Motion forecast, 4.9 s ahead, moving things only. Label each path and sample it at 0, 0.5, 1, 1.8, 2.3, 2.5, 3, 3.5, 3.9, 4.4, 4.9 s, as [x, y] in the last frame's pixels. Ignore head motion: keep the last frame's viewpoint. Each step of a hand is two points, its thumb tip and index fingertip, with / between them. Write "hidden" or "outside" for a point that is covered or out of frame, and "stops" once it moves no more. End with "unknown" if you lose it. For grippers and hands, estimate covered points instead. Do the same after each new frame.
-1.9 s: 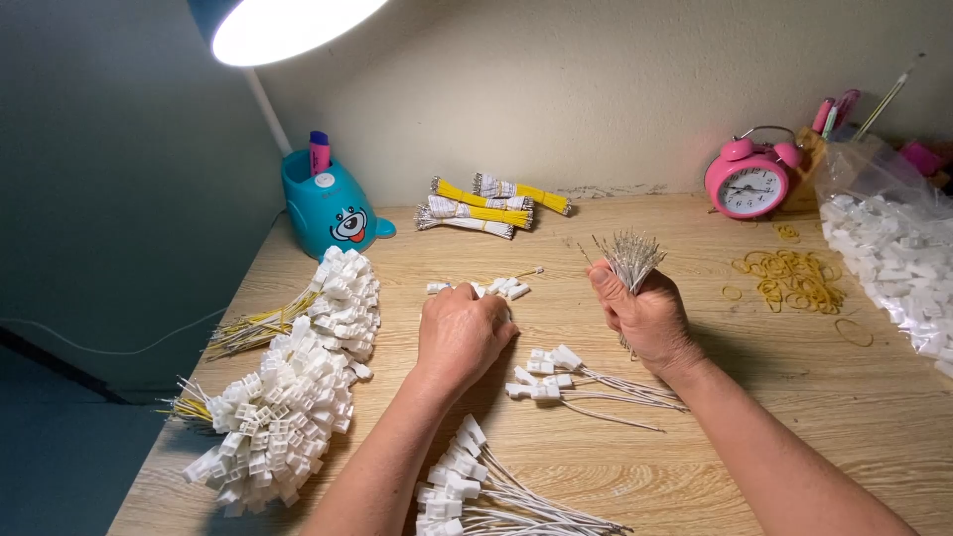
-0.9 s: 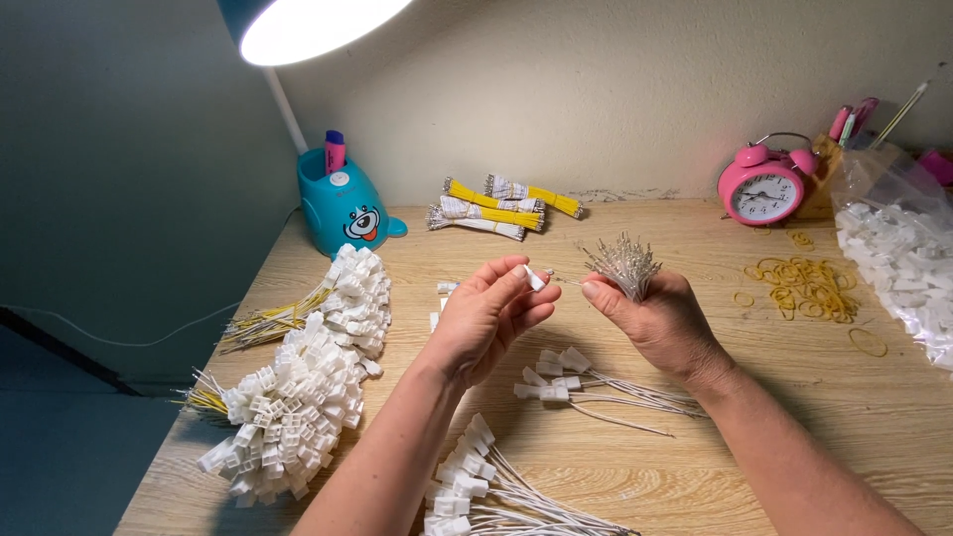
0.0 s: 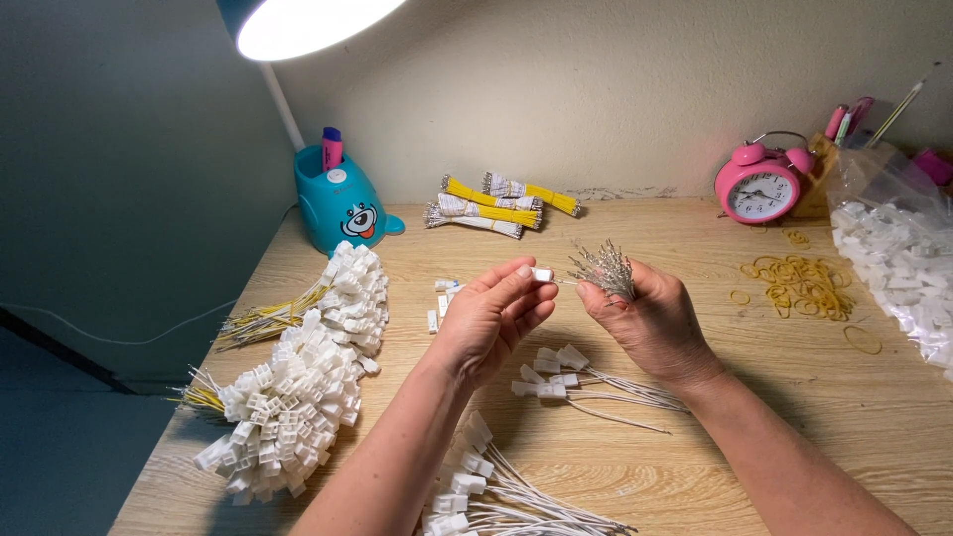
bundle of white wires with metal tips: [610, 275] [603, 282] [593, 286] [666, 252] [716, 237] [672, 264] [671, 247] [634, 264] [624, 271] [629, 266] [632, 263]
small white plastic connector: [541, 274] [544, 278] [551, 282] [553, 312] [564, 359] [564, 359] hidden hidden hidden hidden hidden
left hand: [527, 270]/[531, 261] [533, 271]/[536, 268] [540, 276]/[543, 272] [553, 308]/[543, 301] [553, 360]/[553, 341] [514, 309]/[517, 297] [528, 293]/[529, 290] [539, 259]/[540, 238] [555, 271]/[556, 274] [552, 284]/[556, 274] [543, 298]/[548, 271]
right hand: [583, 287]/[602, 302] [586, 296]/[602, 307] [581, 305]/[586, 307] [629, 243]/[622, 258] [689, 223]/[667, 247] [642, 251]/[630, 256] [646, 239]/[632, 238] [593, 263]/[596, 288] [579, 285]/[588, 298] [588, 277]/[592, 288] [599, 270]/[609, 289]

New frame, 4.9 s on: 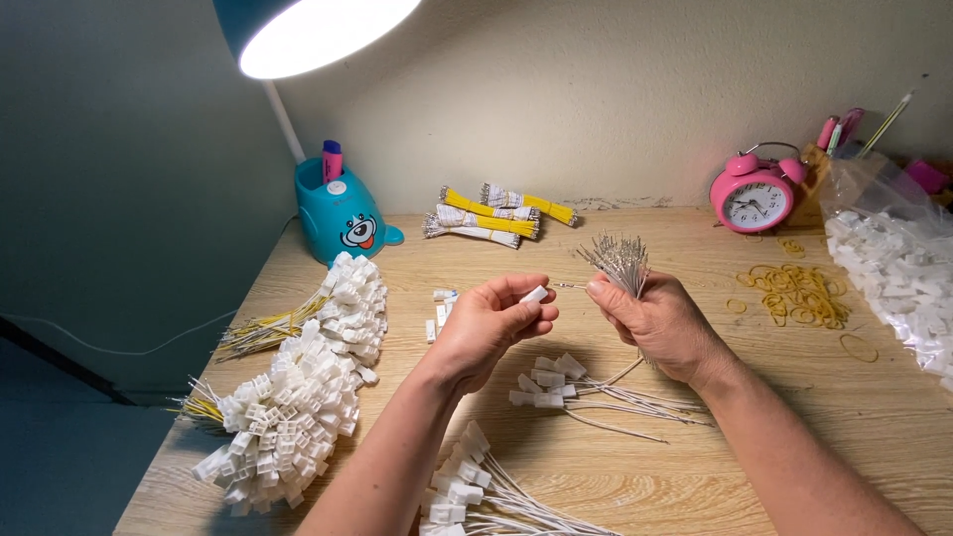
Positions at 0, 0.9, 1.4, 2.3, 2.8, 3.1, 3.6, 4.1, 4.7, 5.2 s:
bundle of white wires with metal tips: [625, 272] [619, 272] [615, 276] [599, 283] [597, 282] [596, 283] [596, 284] [664, 260] [617, 276] [583, 294]
small white plastic connector: [535, 296] [538, 288] [541, 293] [551, 299] [551, 298] [553, 295] [556, 296] [548, 338] hidden hidden
left hand: [538, 307]/[543, 280] [535, 290]/[538, 264] [539, 299]/[541, 266] [546, 298]/[547, 283] [547, 299]/[544, 283] [547, 295]/[544, 283] [550, 296]/[547, 286] [542, 336]/[552, 323] [557, 288]/[556, 279] [547, 280]/[546, 281]
right hand: [593, 279]/[603, 298] [590, 289]/[605, 305] [588, 291]/[599, 301] [579, 301]/[590, 311] [577, 297]/[593, 312] [577, 300]/[596, 315] [574, 301]/[592, 316] [631, 252]/[619, 266] [590, 270]/[585, 306] [557, 302]/[571, 326]

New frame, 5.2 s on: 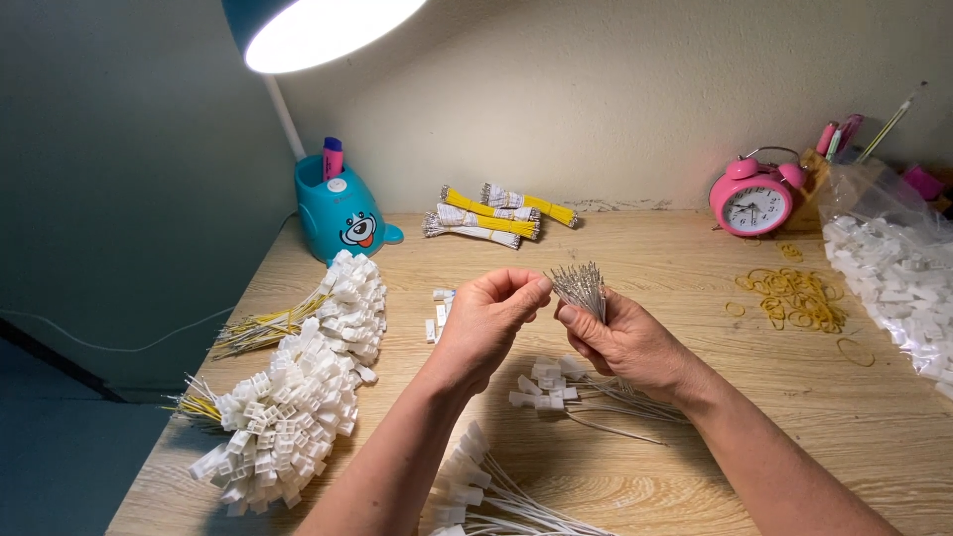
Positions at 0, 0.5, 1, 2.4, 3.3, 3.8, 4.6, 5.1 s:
bundle of white wires with metal tips: [585, 295] [609, 283] [605, 282] [609, 279] [603, 282] [595, 287] [595, 289] [590, 293]
left hand: [549, 281]/[548, 281] [547, 285]/[545, 284] [542, 285]/[545, 281] [501, 348]/[503, 335] [520, 320]/[522, 310] [531, 312]/[537, 293] stops
right hand: [559, 302]/[572, 327] [568, 289]/[578, 310] [571, 288]/[580, 315] [578, 301]/[587, 304] [574, 304]/[584, 305] [575, 312]/[586, 318] [583, 317]/[588, 318] [582, 324]/[580, 319]

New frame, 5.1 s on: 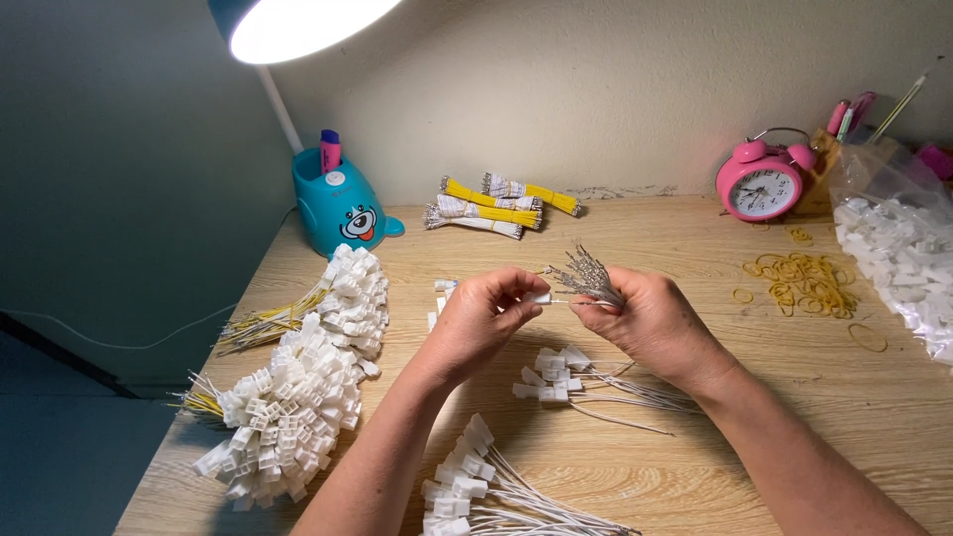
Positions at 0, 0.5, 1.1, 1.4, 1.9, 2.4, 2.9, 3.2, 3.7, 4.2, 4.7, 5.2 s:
bundle of white wires with metal tips: [593, 281] [595, 281] [593, 281] [591, 284] [590, 285] [587, 290] [692, 232] [658, 244] [617, 265] [605, 272] [610, 266] [617, 266]
small white plastic connector: [538, 298] [540, 297] [539, 296] [543, 297] [547, 297] [551, 300] [553, 358] hidden hidden hidden hidden hidden
left hand: [539, 306]/[544, 287] [538, 304]/[545, 289] [543, 307]/[546, 286] [547, 310]/[545, 288] [554, 308]/[550, 290] [555, 309]/[553, 293] [549, 368]/[549, 353] [527, 330]/[534, 314] [516, 316]/[511, 319] [530, 272]/[541, 262] [547, 286]/[548, 285] [546, 295]/[552, 276]
right hand: [586, 313]/[583, 308] [586, 315]/[589, 314] [587, 313]/[593, 315] [586, 313]/[592, 314] [581, 315]/[594, 319] [579, 311]/[588, 313] [657, 225]/[646, 241] [627, 232]/[620, 288] [583, 280]/[594, 288] [577, 293]/[583, 292] [586, 273]/[587, 286] [587, 285]/[598, 293]

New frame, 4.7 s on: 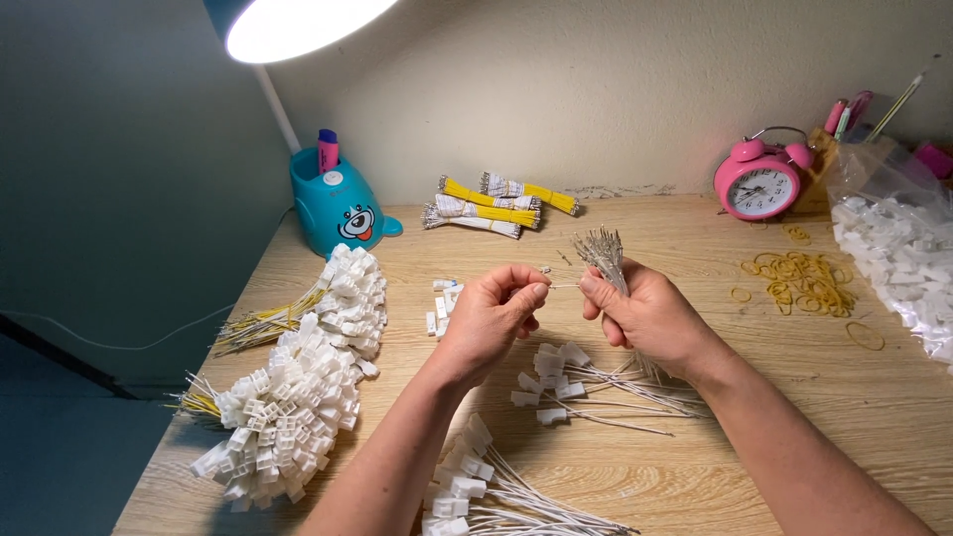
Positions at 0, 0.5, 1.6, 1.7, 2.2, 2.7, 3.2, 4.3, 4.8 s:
bundle of white wires with metal tips: [608, 265] [614, 265] [616, 265] [617, 266] [609, 269] [596, 272] [593, 274] [669, 242] [628, 264]
small white plastic connector: hidden [527, 293] [542, 289] [543, 289] [550, 294] [550, 292] [554, 295] [551, 422] [551, 422]
left hand: [545, 285]/[546, 284] [544, 294]/[550, 275] [547, 295]/[551, 273] [547, 296]/[552, 273] [546, 294]/[555, 275] [544, 295]/[550, 278] [547, 298]/[555, 280] [501, 297]/[505, 282] [517, 286]/[516, 289]
right hand: [584, 272]/[585, 285] [585, 284]/[596, 292] [593, 297]/[604, 301] [592, 297]/[603, 302] [582, 298]/[591, 296] [576, 296]/[585, 297] [579, 298]/[587, 299] [637, 233]/[634, 248] [591, 273]/[602, 291]

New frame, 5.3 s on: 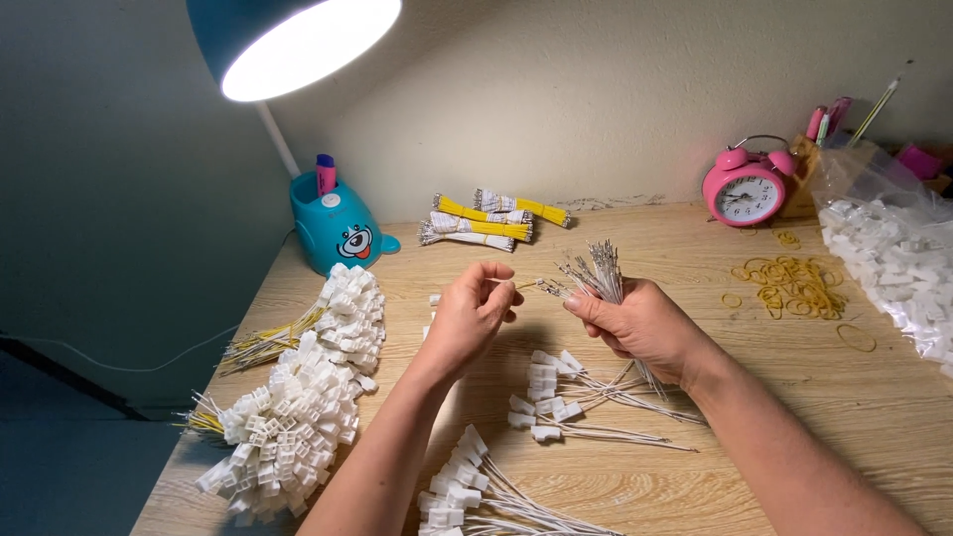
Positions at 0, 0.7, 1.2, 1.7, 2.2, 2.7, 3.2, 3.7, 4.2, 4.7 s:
bundle of white wires with metal tips: [605, 281] [599, 283] [601, 277] [606, 277] [601, 279] [597, 283] [586, 287] [580, 289] [642, 272] [577, 298]
small white plastic connector: hidden hidden hidden [520, 305] [524, 306] [532, 308] [535, 311] [539, 312] [553, 354] hidden
left hand: [511, 288]/[512, 276] [535, 297]/[540, 302] [537, 305]/[539, 305] [538, 305]/[543, 286] [527, 314]/[537, 290] [537, 315]/[544, 293] [544, 317]/[549, 298] [549, 317]/[553, 300] [560, 366]/[561, 349] [551, 300]/[549, 299]
right hand: [567, 296]/[581, 314] [563, 294]/[573, 316] [566, 271]/[572, 313] [571, 291]/[588, 312] [569, 302]/[592, 317] [566, 307]/[578, 313] [559, 312]/[563, 314] [549, 310]/[556, 313] [605, 264]/[599, 291] [559, 317]/[566, 337]

